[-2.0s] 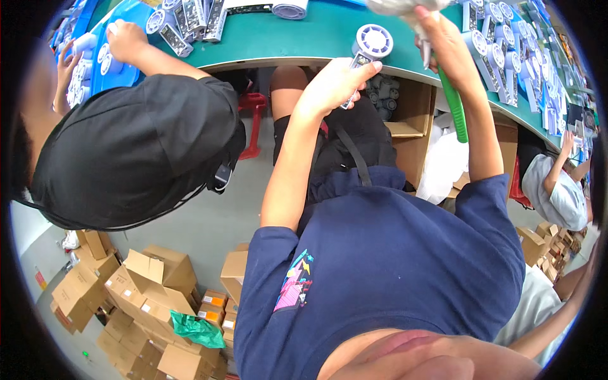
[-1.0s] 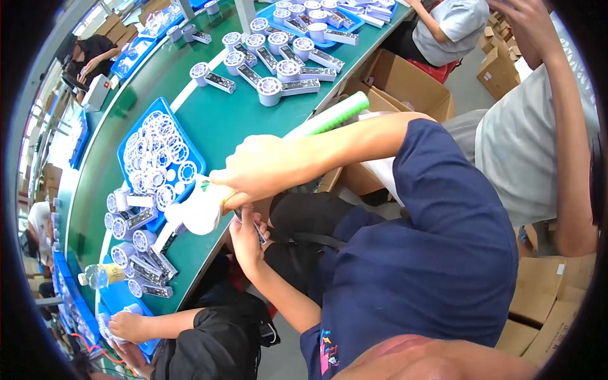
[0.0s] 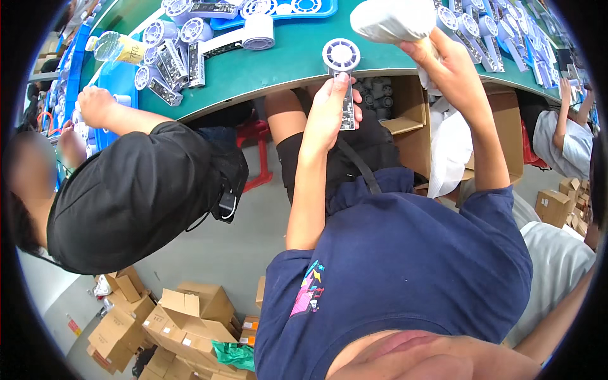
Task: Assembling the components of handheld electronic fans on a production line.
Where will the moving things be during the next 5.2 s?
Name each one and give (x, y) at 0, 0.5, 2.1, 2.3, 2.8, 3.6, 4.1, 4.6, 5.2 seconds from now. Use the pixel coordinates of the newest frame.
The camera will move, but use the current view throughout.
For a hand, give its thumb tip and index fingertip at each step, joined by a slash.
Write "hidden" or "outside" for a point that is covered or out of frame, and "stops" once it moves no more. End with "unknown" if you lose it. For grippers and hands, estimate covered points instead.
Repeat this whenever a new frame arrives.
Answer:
cloth-wrapped mallet with green handle: (413, 36) (369, 8) (352, 35) (377, 11) (416, 18) (406, 12) stops
lavender handheld fan body: (343, 76) (344, 76) (350, 81) (353, 77) (334, 73) (333, 57) (332, 46) outside outside
left hand: (342, 75)/(356, 82) (342, 73)/(356, 85) (335, 69)/(358, 78) (335, 72)/(359, 81) (325, 71)/(341, 78) (314, 53)/(342, 53) (317, 42)/(339, 42) outside (253, 63)/(253, 62)
right hand: (405, 46)/(408, 28) (378, 8)/(380, 6) (350, 47)/(342, 12) (367, 17)/(372, 8) (407, 24)/(412, 10) (350, 60)/(342, 15) (347, 45)/(344, 12) (355, 31)/(367, 29) outside

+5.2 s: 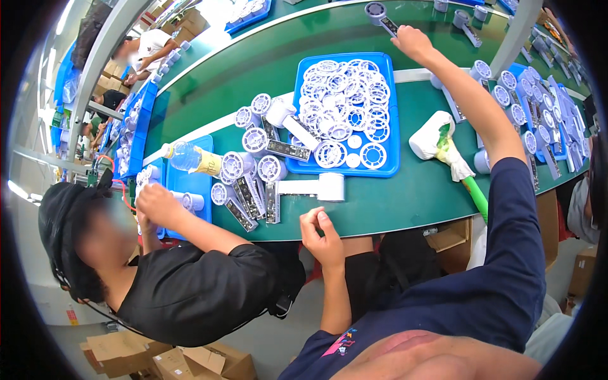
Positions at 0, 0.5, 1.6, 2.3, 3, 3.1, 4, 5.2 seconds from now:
lavender handheld fan body: (314, 187) (314, 187) (365, 245) (357, 258) (364, 252) (358, 253) (358, 259) (360, 260)
small round center cap: hidden hidden hidden hidden (381, 224) (377, 228) hidden (361, 249)
left hand: (324, 212)/(323, 209) (340, 200)/(310, 195) (365, 281)/(343, 262) (371, 265)/(368, 253) (372, 254)/(368, 252) (366, 254)/(365, 253) (371, 259)/(370, 254) (363, 262)/(363, 258)
right hand: (395, 40)/(404, 36) (394, 44)/(406, 41) (379, 235)/(368, 211) (354, 124)/(342, 114) (374, 215)/(371, 213) (378, 225)/(370, 220) (374, 248)/(369, 236) (371, 244)/(372, 236)

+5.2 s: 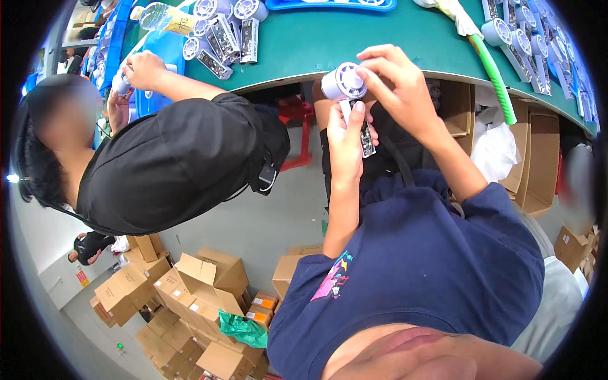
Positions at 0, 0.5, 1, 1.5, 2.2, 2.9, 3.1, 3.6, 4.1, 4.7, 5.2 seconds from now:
cloth-wrapped mallet with green handle: (471, 33) (471, 33) (471, 33) (471, 33) (471, 33) (471, 33) (471, 33) (471, 31) (465, 54) (460, 77) (469, 67)
lavender handheld fan body: (352, 102) (336, 119) (362, 109) (394, 75) (394, 73) (392, 74) (393, 74) (387, 73) (410, 66) (414, 62) (413, 62)
round fan grille ring: hidden outside (401, 17) (420, 34) (393, 49) (394, 50) (395, 49) (386, 52) (408, 44) (410, 36) (412, 39)
small round center cap: (352, 80) (334, 98) (359, 87) (392, 54) hidden hidden hidden hidden hidden hidden hidden
left hand: (357, 102)/(356, 103) (337, 121)/(341, 122) (359, 111)/(370, 111) (390, 77)/(402, 82) (389, 73)/(402, 85) (373, 67)/(400, 85) (373, 66)/(399, 83) (379, 72)/(399, 79) (399, 64)/(419, 73) (405, 58)/(429, 80) (403, 57)/(427, 76)
right hand: (366, 72)/(366, 64) outside (407, 15)/(405, 5) (419, 47)/(418, 21) (395, 66)/(398, 33) (397, 67)/(397, 37) (395, 67)/(398, 35) (435, 10)/outside (458, 55)/(462, 48) (457, 84)/(461, 75) (466, 61)/(470, 60)

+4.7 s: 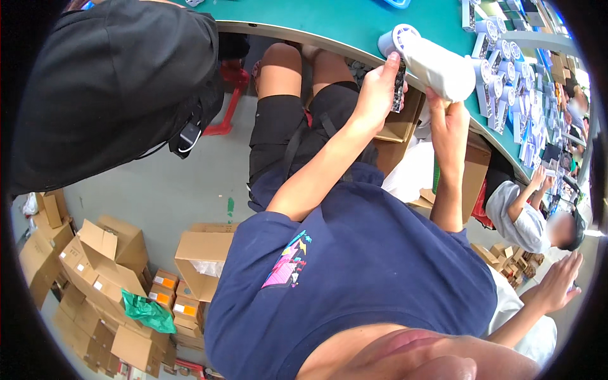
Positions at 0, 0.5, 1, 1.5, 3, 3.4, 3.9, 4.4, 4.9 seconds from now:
cloth-wrapped mallet with green handle: (443, 90) (452, 86) (448, 68) (454, 55) (445, 54) (453, 29) (463, 86) (438, 87) (457, 40)
lavender handheld fan body: (398, 61) (397, 60) (396, 61) (397, 63) (388, 68) (396, 62) (398, 60) (384, 87) (394, 54)
left hand: (392, 54)/(403, 81) (391, 52)/(402, 78) (391, 53)/(400, 76) (393, 52)/(402, 76) (386, 51)/(400, 76) (384, 49)/(398, 71) (382, 49)/(397, 71) (378, 49)/(395, 69) (393, 60)/(390, 60)
right hand: (434, 95)/(437, 89) (449, 80)/(448, 81) (447, 55)/(442, 60) (439, 26)/(433, 29) (442, 70)/(445, 49) (454, 31)/(450, 28) (455, 81)/(452, 82) (427, 93)/(438, 60) (448, 44)/(466, 33)

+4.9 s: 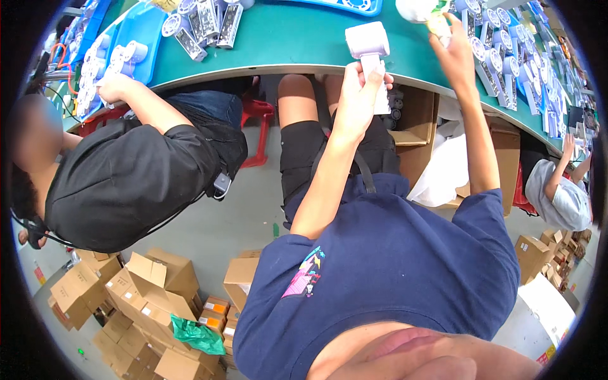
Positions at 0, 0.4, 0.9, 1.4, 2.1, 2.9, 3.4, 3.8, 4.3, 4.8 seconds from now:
lavender handheld fan body: (371, 62) (377, 23) outside outside outside outside outside outside outside hidden
lavender handheld fan body: hidden hidden outside outside outside (323, 44) (332, 66) (332, 62) stops
left hand: (377, 66)/(378, 67) (390, 40)/(379, 28) (338, 19)/(334, 20) (336, 31)/(334, 33) (334, 24)/(331, 27) (318, 53)/(333, 50) (329, 71)/(342, 74) (328, 68)/(341, 71) stops
right hand: (431, 32)/(444, 14) (403, 43)/(402, 44) outside outside outside (339, 80)/(343, 60) outside outside outside outside

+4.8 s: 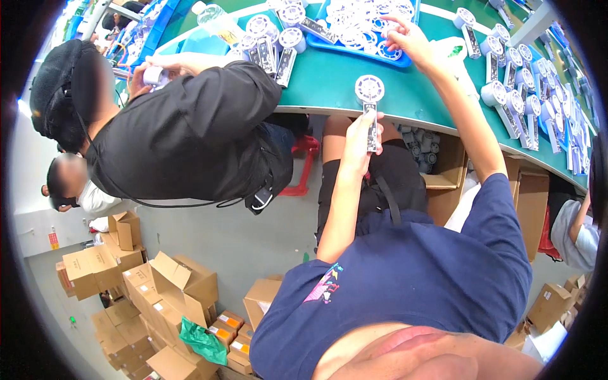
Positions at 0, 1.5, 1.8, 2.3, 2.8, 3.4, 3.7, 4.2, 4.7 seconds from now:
lavender handheld fan body: (371, 106) (370, 106) (368, 107) (366, 113) (368, 114) (369, 113) (372, 116) (377, 120) (377, 118)
round fan grille ring: (390, 50) (390, 50) (390, 50) (402, 55) (427, 96) (428, 96) (429, 96) (420, 92) (389, 99)
small round center cap: (391, 30) (370, 84) (370, 87) (367, 95) (366, 96) (365, 93) (368, 96) (379, 101) hidden
left hand: (369, 112)/(382, 117) (371, 107)/(383, 114) (367, 113)/(380, 117) (364, 121)/(377, 124) (364, 120)/(378, 124) (356, 115)/(377, 118) (362, 116)/(379, 120) (373, 117)/(384, 125) (372, 119)/(379, 130)
right hand: (386, 34)/(380, 26) (379, 90)/(375, 81) (388, 55)/(389, 48) (406, 53)/(405, 47) (433, 101)/(435, 89) (431, 110)/(435, 84) (426, 104)/(433, 84) (419, 101)/(426, 78) (399, 112)/(391, 78)

